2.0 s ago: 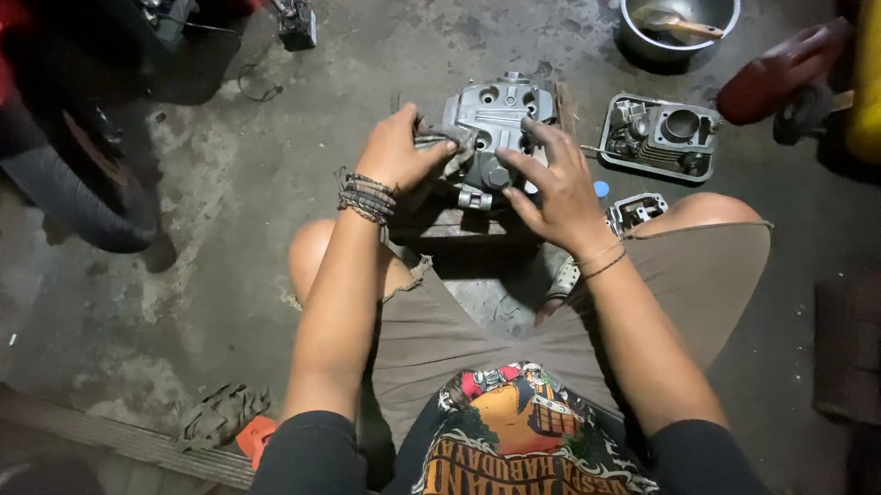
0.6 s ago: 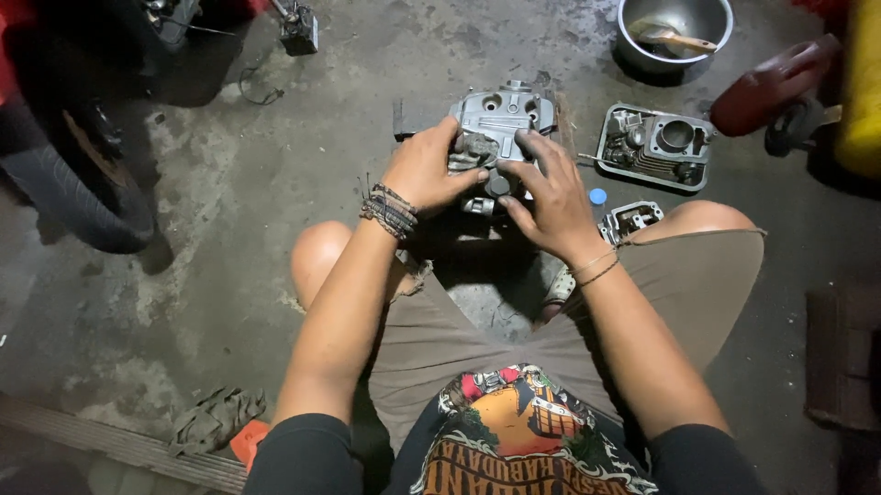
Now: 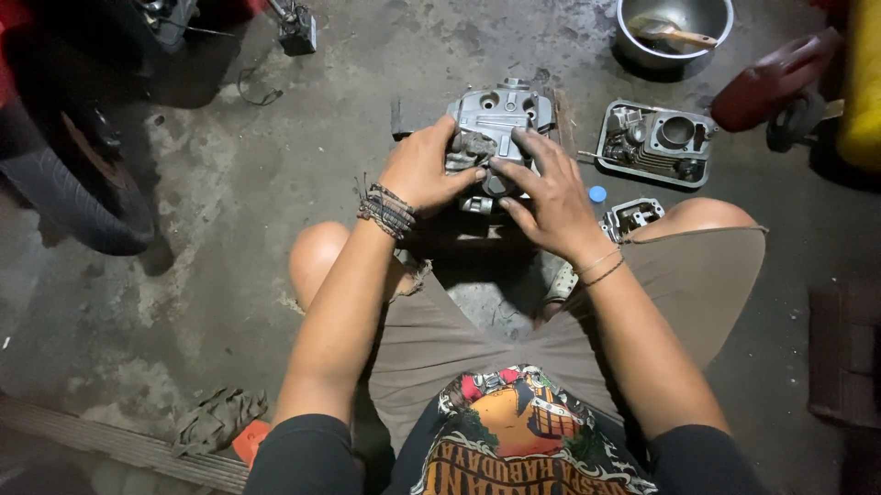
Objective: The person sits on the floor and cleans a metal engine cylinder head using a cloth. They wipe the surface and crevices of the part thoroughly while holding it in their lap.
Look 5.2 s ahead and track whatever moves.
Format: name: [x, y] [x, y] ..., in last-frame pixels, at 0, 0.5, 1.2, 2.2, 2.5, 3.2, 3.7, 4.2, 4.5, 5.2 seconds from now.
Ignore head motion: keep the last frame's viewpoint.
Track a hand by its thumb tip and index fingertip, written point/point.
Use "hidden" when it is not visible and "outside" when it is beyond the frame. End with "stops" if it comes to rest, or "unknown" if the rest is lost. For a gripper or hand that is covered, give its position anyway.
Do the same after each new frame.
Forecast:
dirty grey cleaning cloth: [468, 150] [469, 148] [470, 149] [460, 144] [419, 129] [460, 156] stops
left hand: [480, 176]/[455, 147] [478, 165]/[454, 147] [480, 176]/[455, 149] [451, 154]/[446, 133] [400, 106]/[407, 84] [474, 176]/[458, 150] stops

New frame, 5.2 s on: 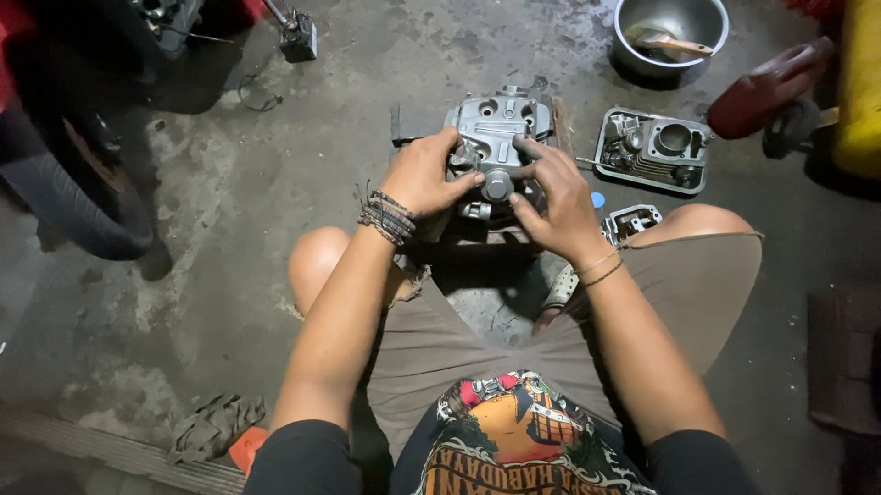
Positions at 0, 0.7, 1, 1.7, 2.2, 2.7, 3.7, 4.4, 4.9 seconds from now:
right hand: [510, 198]/[508, 174] [503, 205]/[495, 169] [499, 213]/[490, 174] [504, 203]/[501, 174] [505, 198]/[508, 172] [495, 210]/[492, 167] stops

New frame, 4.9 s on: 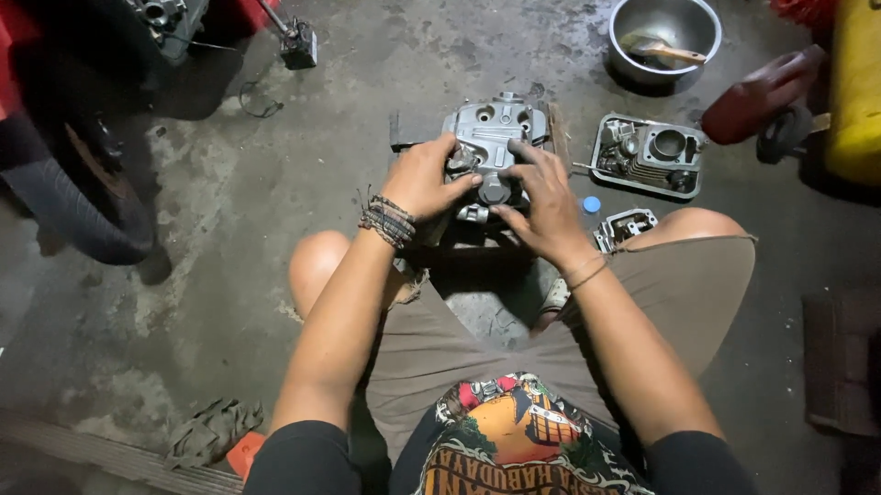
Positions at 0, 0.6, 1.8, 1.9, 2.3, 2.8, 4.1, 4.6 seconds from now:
dirty grey cleaning cloth: [461, 159] [392, 154] [427, 161] [435, 163] [470, 176] [475, 173] stops
left hand: [475, 182]/[454, 161] [343, 96]/[338, 90] [415, 132]/[399, 137] unknown
right hand: [495, 207]/[500, 173] [509, 188]/[501, 156] [488, 194]/[495, 172] [486, 196]/[501, 172] [490, 196]/[495, 167] [488, 199]/[503, 172] [495, 204]/[499, 176] [498, 199]/[507, 171]

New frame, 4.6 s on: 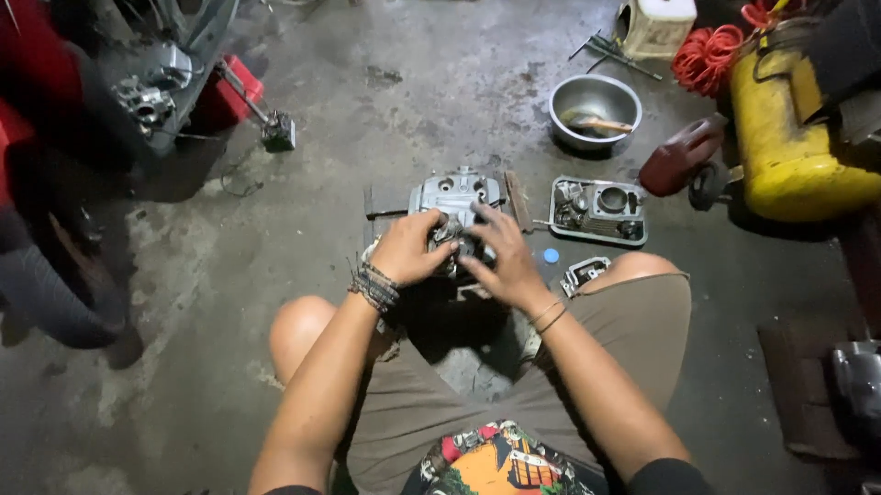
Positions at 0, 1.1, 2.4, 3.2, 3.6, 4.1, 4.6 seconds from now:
silver metal cylinder head: [458, 214] [478, 233] [467, 227] stops
dirty grey cleaning cloth: [443, 237] [416, 313] [443, 258] [445, 248] stops
left hand: [451, 248]/[442, 230] [458, 336]/[459, 335] [455, 201]/[441, 193] [459, 189]/[444, 183] [464, 180]/[447, 165] [466, 179]/[448, 173] [465, 181]/[450, 177]
right hand: [462, 257]/[468, 232] [469, 379]/[475, 366] [519, 223]/[519, 214] [497, 237]/[500, 227] [492, 234]/[515, 212] [492, 234]/[519, 208] [488, 226]/[509, 205]

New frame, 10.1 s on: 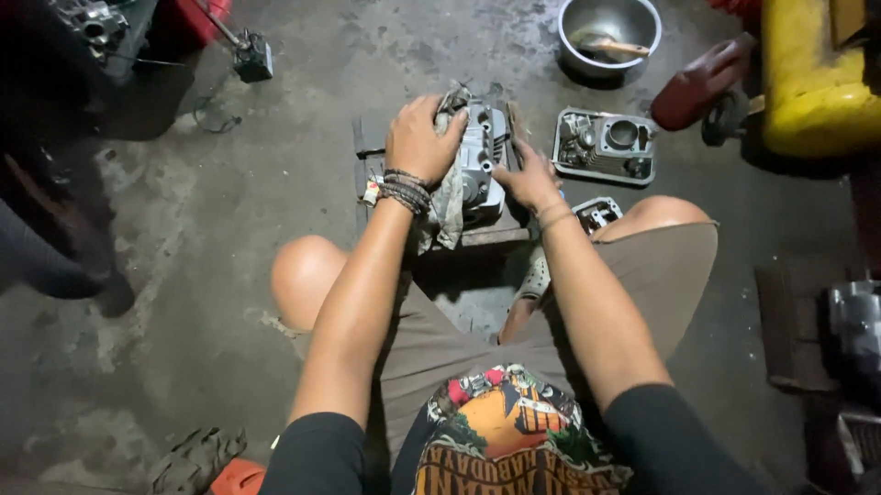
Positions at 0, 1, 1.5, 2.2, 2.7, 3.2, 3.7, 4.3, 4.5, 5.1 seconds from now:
right hand: [491, 172]/[514, 140] [497, 172]/[518, 142] [497, 163]/[524, 135] [501, 182]/[524, 151] [503, 182]/[524, 153] [507, 179]/[523, 142] [502, 178]/[519, 146] [503, 183]/[524, 158] [503, 182]/[514, 181] [510, 238]/[506, 189]

